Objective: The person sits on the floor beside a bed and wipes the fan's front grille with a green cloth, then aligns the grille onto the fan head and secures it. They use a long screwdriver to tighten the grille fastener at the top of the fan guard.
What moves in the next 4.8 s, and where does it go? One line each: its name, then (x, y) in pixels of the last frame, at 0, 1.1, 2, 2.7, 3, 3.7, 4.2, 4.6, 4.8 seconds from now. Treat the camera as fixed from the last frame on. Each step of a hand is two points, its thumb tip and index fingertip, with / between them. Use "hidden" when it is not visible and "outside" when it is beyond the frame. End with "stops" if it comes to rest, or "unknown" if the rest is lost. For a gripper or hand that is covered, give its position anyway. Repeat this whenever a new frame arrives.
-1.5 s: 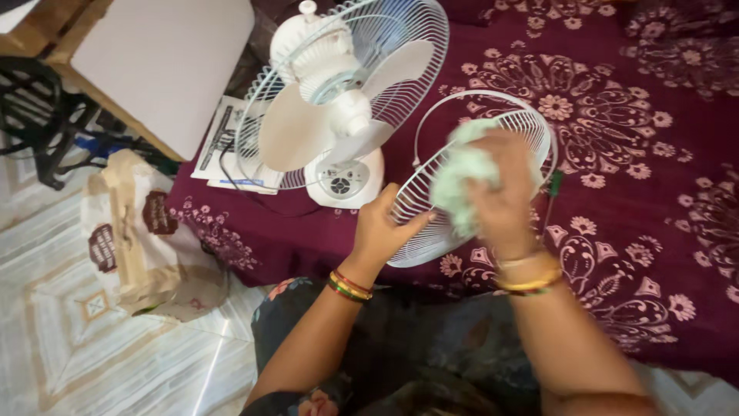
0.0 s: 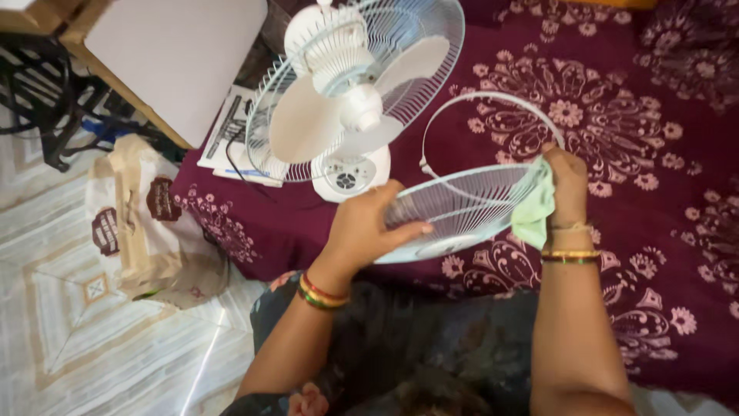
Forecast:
white wire front fan grille: (456, 214) (444, 190) (437, 192) (441, 184) (429, 190) (443, 180) (435, 224) (469, 169) (478, 133)
light green cloth: (535, 208) (537, 180) (494, 206) (419, 224) (481, 206) (524, 196) (511, 205) (565, 202) (552, 203)
left hand: (425, 231)/(400, 205) (391, 193)/(372, 201) (382, 190)/(371, 173) (382, 190)/(372, 174) (373, 193)/(362, 177) (372, 198)/(361, 179) (457, 208)/(427, 182) (362, 211)/(342, 161) (370, 231)/(361, 190)
right hand: (549, 151)/(547, 170) (572, 164)/(575, 159) (512, 177)/(514, 173) (392, 241)/(403, 209) (490, 180)/(495, 174) (549, 162)/(546, 153) (489, 220)/(519, 175) (584, 181)/(583, 159) (589, 176)/(571, 149)

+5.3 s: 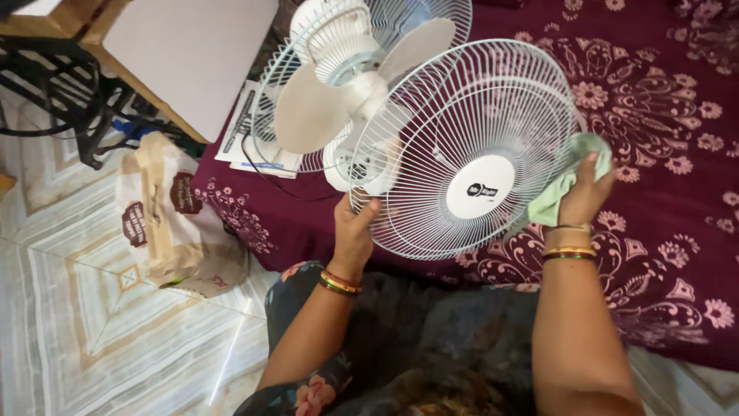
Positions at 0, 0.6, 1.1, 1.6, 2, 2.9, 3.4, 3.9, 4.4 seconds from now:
white wire front fan grille: (462, 150) (441, 172) (438, 172) (436, 172) (438, 171) (434, 169) (434, 168) (447, 173) (447, 173)
light green cloth: (566, 181) (511, 202) (502, 200) (500, 198) (499, 206) (498, 204) (513, 204) (498, 191) (480, 196)
left hand: (375, 201)/(377, 192) (377, 192)/(373, 196) (383, 191)/(376, 193) (391, 200)/(387, 178) (400, 206)/(405, 192) (396, 201)/(399, 189) (386, 202)/(389, 189) (383, 197)/(394, 196) (400, 210)/(404, 198)
right hand: (587, 152)/(591, 142) (493, 221)/(512, 194) (486, 218)/(505, 194) (489, 216)/(499, 191) (489, 217)/(499, 196) (492, 206)/(499, 190) (520, 184)/(527, 173) (489, 190)/(501, 170) (449, 213)/(453, 190)

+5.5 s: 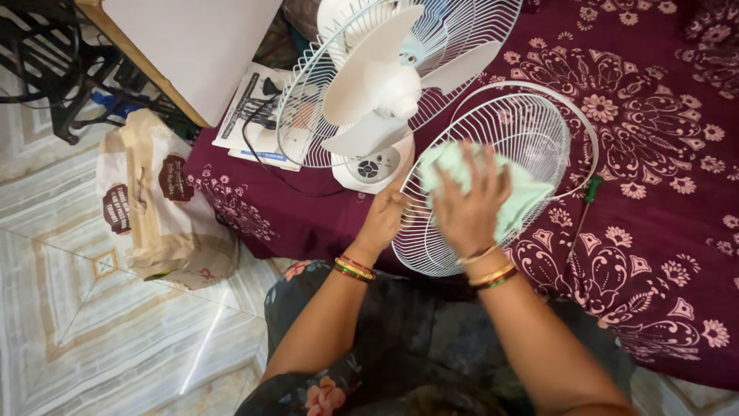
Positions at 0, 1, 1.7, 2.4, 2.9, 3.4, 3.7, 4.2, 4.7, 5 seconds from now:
white wire front fan grille: (480, 185) (465, 180) (468, 181) (458, 180) (456, 179) (458, 181) (464, 183) (477, 188) (458, 179) (461, 178)
light green cloth: (476, 185) (495, 200) (461, 223) (472, 230) (454, 239) (521, 241) (538, 241) (576, 200) (509, 204) (505, 208)
left hand: (405, 195)/(417, 170) (393, 178)/(407, 160) (390, 175)/(409, 162) (378, 172)/(397, 158) (370, 169)/(390, 159) (362, 177)/(384, 166) (366, 183)/(380, 171) (398, 198)/(388, 185) (400, 187)/(386, 188) (400, 185)/(381, 194)
right hand: (437, 186)/(440, 160) (503, 183)/(526, 165) (444, 229)/(451, 203) (453, 236)/(479, 208) (452, 250)/(444, 238) (548, 189)/(532, 192) (563, 189)/(557, 186) (564, 179)/(592, 161) (480, 212)/(518, 177) (502, 218)/(499, 192)

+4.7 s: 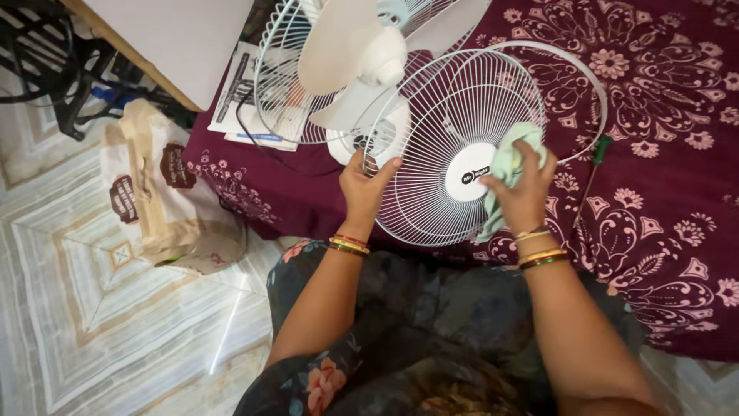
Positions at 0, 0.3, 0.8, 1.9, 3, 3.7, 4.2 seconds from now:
white wire front fan grille: (455, 148) (459, 147) (466, 148) (462, 148) (467, 148) (484, 155) (517, 179)
light green cloth: (510, 171) (506, 175) (506, 172) (456, 241) (490, 187) (500, 187) (531, 176)
left hand: (396, 160)/(382, 161) (396, 157)/(378, 169) (400, 165)/(389, 154) (401, 160)/(389, 158) (411, 165)/(394, 157) (419, 175)/(402, 160) (448, 203)/(412, 195)
right hand: (481, 181)/(519, 142) (503, 186)/(499, 158) (510, 180)/(496, 155) (469, 220)/(459, 196) (493, 181)/(493, 149) (505, 180)/(507, 147) (458, 131)/(485, 128)

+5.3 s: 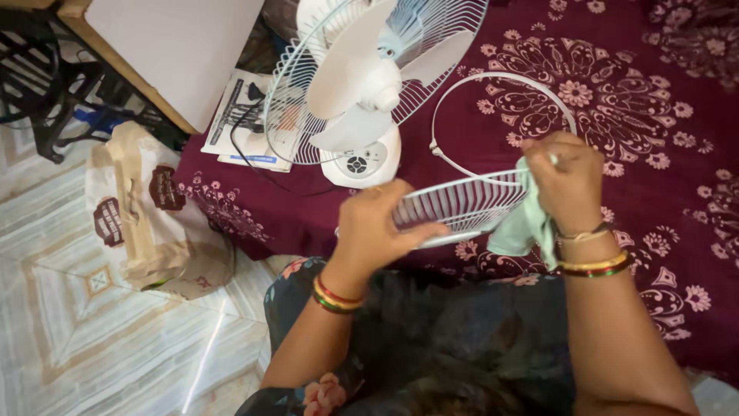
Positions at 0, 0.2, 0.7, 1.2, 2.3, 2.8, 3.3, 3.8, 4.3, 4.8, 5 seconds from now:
white wire front fan grille: (468, 208) (461, 203) (458, 198) (440, 181) (462, 169) (449, 163) (450, 164) (444, 163) (440, 163) (436, 163) (443, 164)
light green cloth: (524, 220) (529, 211) (538, 217) (501, 234) (451, 232) (486, 200) (455, 211) (477, 232) (479, 227) (459, 245) (453, 217)
left hand: (439, 224)/(399, 206) (436, 213)/(391, 212) (403, 205)/(366, 208) (363, 191)/(355, 180) (375, 176)/(379, 183) (397, 185)/(373, 154) (397, 187)/(376, 158) (390, 182)/(370, 157) stops
right hand: (534, 146)/(538, 172) (518, 138)/(524, 149) (557, 149)/(549, 163) (519, 171)/(502, 169) (410, 240)/(395, 215) (497, 190)/(500, 169) (459, 212)/(445, 190) (485, 222)/(474, 212) (488, 216)/(480, 192) (468, 225)/(468, 203) (455, 219)/(444, 193)

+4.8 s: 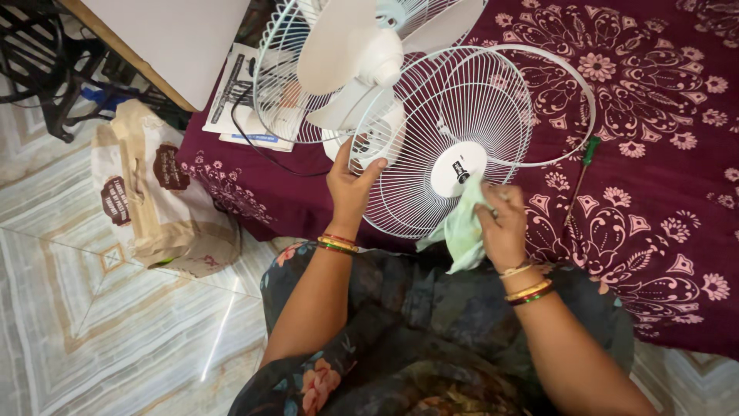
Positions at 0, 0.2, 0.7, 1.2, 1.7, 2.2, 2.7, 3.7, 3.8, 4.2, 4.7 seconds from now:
white wire front fan grille: (441, 142) (449, 143) (459, 145) (459, 152) (476, 162) (486, 200) (485, 211) (475, 233) (478, 228) (494, 206) (507, 179)
light green cloth: (463, 228) (458, 199) (479, 204) (525, 212) (533, 201) stops
white plastic retaining ring: (517, 105) (517, 105) (517, 105) (517, 105) (517, 105) (517, 105) (517, 105) (555, 103) (562, 104) (590, 103) (557, 114)
left hand: (384, 160)/(364, 135) (389, 163)/(368, 136) (405, 172)/(381, 139) (393, 179)/(380, 158) (414, 193)/(396, 169) (447, 230)/(423, 197) (381, 224)/(380, 204) (381, 226)/(382, 228) (386, 225)/(386, 226) (407, 210)/(412, 212) (428, 206)/(446, 190)
right hand: (474, 208)/(475, 185) (460, 201)/(448, 174) (490, 178)/(483, 157) (560, 171)/(568, 158) (547, 157)/(597, 121) (520, 207)/(563, 163) (628, 199)/(597, 194) (544, 138)/(547, 133) (551, 138)/(554, 132) (569, 148)/(574, 141) (590, 168)/(596, 153)

